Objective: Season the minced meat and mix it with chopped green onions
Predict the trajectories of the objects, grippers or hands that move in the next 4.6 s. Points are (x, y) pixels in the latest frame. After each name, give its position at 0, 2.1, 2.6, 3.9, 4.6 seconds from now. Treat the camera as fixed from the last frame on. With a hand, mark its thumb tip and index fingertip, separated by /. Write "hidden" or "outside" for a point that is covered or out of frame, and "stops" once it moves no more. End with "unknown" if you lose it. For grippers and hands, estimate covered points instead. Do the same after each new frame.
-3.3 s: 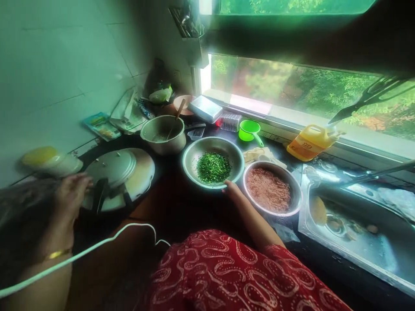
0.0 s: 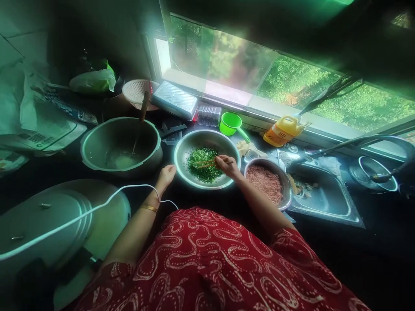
pair of wooden chopsticks: (211, 163) (220, 154) (224, 161) (237, 157) (234, 172)
left hand: (176, 168)/(177, 169) (178, 163)/(175, 164) (179, 160)/(177, 161) (183, 157)/(180, 156) (183, 156)/(181, 155)
right hand: (212, 160)/(210, 162) (223, 154)/(223, 155) (226, 162)/(224, 162) (239, 157)/(236, 158) (237, 172)/(235, 173)

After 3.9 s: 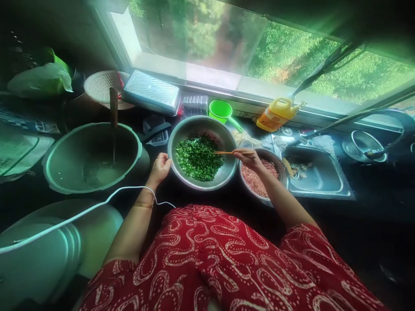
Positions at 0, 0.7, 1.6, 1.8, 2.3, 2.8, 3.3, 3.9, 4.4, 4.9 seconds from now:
pair of wooden chopsticks: (230, 153) (228, 170) (212, 163) (227, 156) (230, 153) (237, 160) (213, 180) (235, 177) (221, 181) (225, 176)
left hand: (171, 160)/(168, 160) (171, 159)/(169, 158) (172, 159)/(170, 158) (172, 160)/(170, 159) (172, 160)/(170, 159) (170, 162)/(167, 162) (169, 164)/(166, 164) (169, 165)/(165, 165) (170, 170)/(167, 171) (169, 171)/(167, 172)
right hand: (232, 154)/(230, 154) (231, 170)/(230, 171) (218, 162)/(215, 164) (230, 157)/(227, 158) (233, 157)/(230, 156) (239, 164)/(235, 162) (221, 180)/(216, 179) (237, 179)/(234, 177) (225, 181)/(222, 181) (225, 176)/(222, 175)

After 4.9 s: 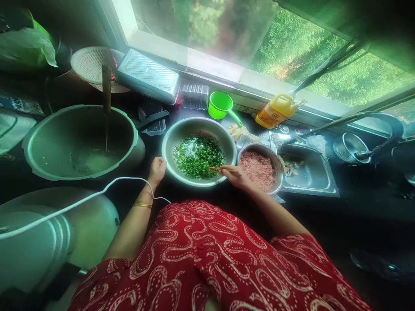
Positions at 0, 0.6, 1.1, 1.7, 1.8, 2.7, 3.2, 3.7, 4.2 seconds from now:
pair of wooden chopsticks: (223, 169) (227, 169) (235, 156) (214, 166) (222, 155) (224, 150) (230, 154) (208, 160) (205, 155)
right hand: (224, 169)/(220, 168) (231, 170)/(226, 170) (236, 158)/(233, 156) (215, 166)/(212, 165) (223, 156)/(220, 155) (226, 150)/(223, 148) (230, 157)/(228, 154) (209, 163)/(206, 161) (207, 162)/(203, 160)

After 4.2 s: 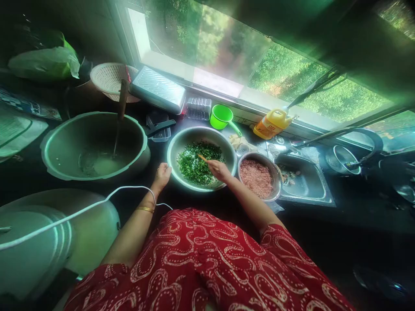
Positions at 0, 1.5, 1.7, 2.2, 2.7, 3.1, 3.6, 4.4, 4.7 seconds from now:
pair of wooden chopsticks: (208, 162) (208, 153) (203, 171) (222, 157) (225, 149) (216, 175) (206, 170) (227, 156) (241, 157)
left hand: (170, 168)/(169, 169) (174, 174)/(171, 176) (174, 174)/(172, 177) (174, 174)/(171, 177) (175, 174)/(172, 176) (175, 174)/(171, 176) (175, 174)/(172, 177) stops
right hand: (210, 168)/(206, 166) (206, 154)/(204, 153) (207, 170)/(204, 170) (223, 157)/(219, 156) (226, 154)/(224, 152) (217, 175)/(214, 174) (211, 172)/(207, 171) (230, 152)/(227, 152) (248, 152)/(248, 154)

